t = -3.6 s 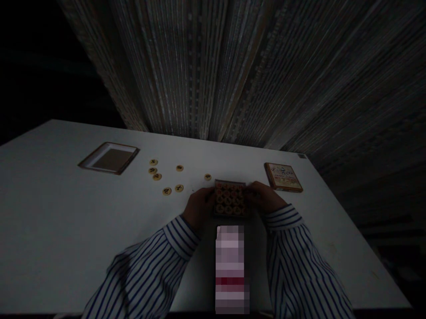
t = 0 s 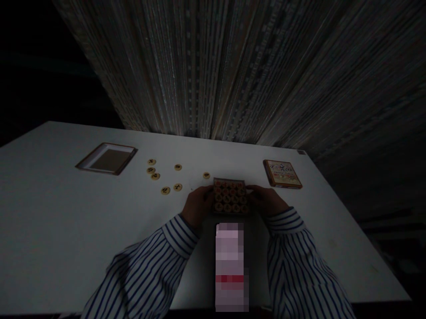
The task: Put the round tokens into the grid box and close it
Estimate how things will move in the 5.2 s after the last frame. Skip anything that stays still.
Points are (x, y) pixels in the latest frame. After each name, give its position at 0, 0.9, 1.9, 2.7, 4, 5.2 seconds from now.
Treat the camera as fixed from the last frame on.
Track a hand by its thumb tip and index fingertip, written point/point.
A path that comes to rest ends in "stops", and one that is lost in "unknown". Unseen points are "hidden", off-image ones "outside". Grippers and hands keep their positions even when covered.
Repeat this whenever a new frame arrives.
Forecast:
left hand: (213, 193)/(217, 187) (213, 194)/(215, 187) (208, 191)/(211, 192) (191, 190)/(193, 189) (163, 195)/(164, 183) (163, 191)/(158, 180)
right hand: (249, 198)/(242, 188) (249, 197)/(242, 188) (249, 193)/(246, 194) (252, 182)/(249, 181) (181, 191)/(179, 186) (194, 194)/(189, 185)

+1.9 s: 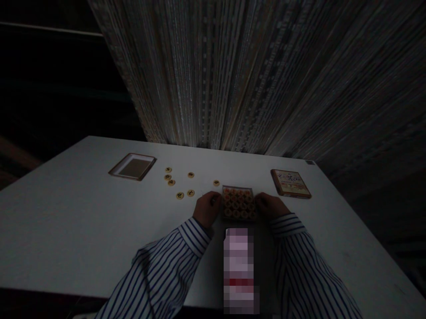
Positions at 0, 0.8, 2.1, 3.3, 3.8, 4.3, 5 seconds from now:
round wooden token: (180, 195) (180, 195) (181, 195) (181, 191) (190, 195) (205, 196) (216, 197)
left hand: (219, 197)/(222, 199) (205, 195)/(206, 195) (179, 200)/(180, 189) (180, 195)/(177, 185) (188, 201)/(186, 190) (203, 203)/(201, 192) (216, 203)/(215, 192)
right hand: (258, 201)/(255, 202) (260, 189)/(257, 189) (195, 196)/(193, 192) (207, 199)/(202, 191) (218, 198)/(211, 191) (230, 198)/(224, 196) (246, 195)/(241, 192)

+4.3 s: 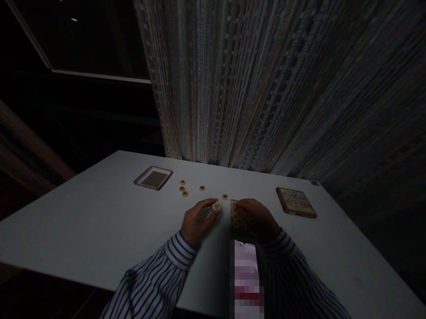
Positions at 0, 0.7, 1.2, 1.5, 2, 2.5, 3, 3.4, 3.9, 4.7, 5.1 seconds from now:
round wooden token: (217, 206) (228, 207) (237, 206) (245, 207) (247, 205) (245, 206) (242, 205) hidden hidden hidden hidden
left hand: (217, 211)/(216, 201) (227, 212)/(227, 202) (236, 211)/(237, 201) (243, 213)/(244, 203) (243, 215)/(244, 206) (241, 210)/(243, 208) (239, 208)/(240, 206) (238, 206)/(238, 204) (233, 202)/(235, 203) (230, 206)/(230, 205) (229, 206)/(231, 205)
right hand: (239, 209)/(234, 207) (254, 207)/(249, 205) (252, 209)/(248, 206) (252, 210)/(249, 207) (249, 211)/(247, 209) (249, 212)/(246, 208) (244, 213)/(241, 207) (241, 212)/(237, 203) (241, 209)/(240, 205) (253, 212)/(248, 206) (251, 213)/(250, 209)

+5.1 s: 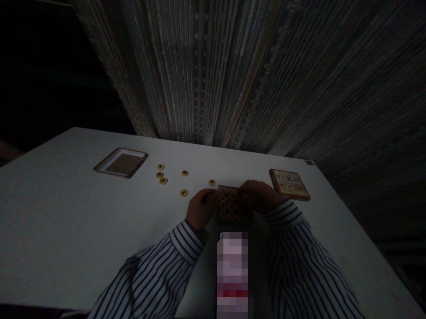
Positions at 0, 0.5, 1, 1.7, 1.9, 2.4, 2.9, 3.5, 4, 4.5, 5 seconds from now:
right hand: (240, 200)/(239, 195) (240, 201)/(238, 198) (240, 200)/(239, 198) (241, 200)/(238, 198) (242, 200)/(238, 198) (241, 200)/(239, 199) (241, 200)/(239, 199) (242, 199)/(239, 197) (249, 189)/(247, 186) (249, 192)/(245, 188) (249, 192)/(245, 189)

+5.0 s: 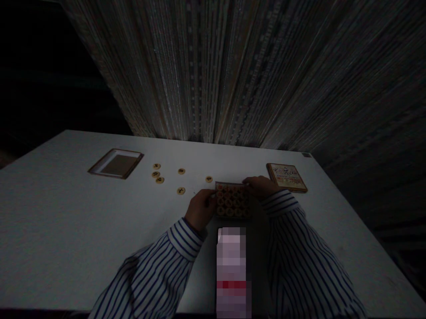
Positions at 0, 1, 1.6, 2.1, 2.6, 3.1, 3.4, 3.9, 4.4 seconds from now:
right hand: (247, 187)/(243, 185) (249, 196)/(241, 192) (249, 197)/(242, 192) (239, 196)/(236, 193) (239, 195)/(234, 191) (240, 195)/(236, 193) (240, 195)/(236, 193) (242, 194)/(236, 190) (247, 196)/(241, 193)

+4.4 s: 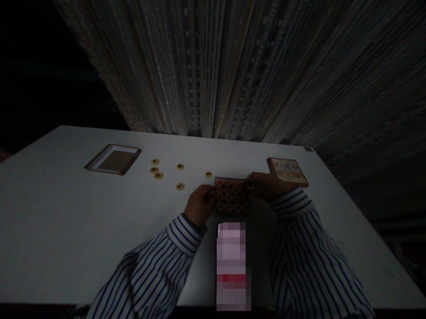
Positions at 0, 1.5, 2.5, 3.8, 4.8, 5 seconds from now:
right hand: (247, 191)/(241, 188) (249, 192)/(244, 187) (251, 195)/(246, 190) (249, 202)/(246, 197) (255, 188)/(253, 190) (255, 189)/(253, 190)

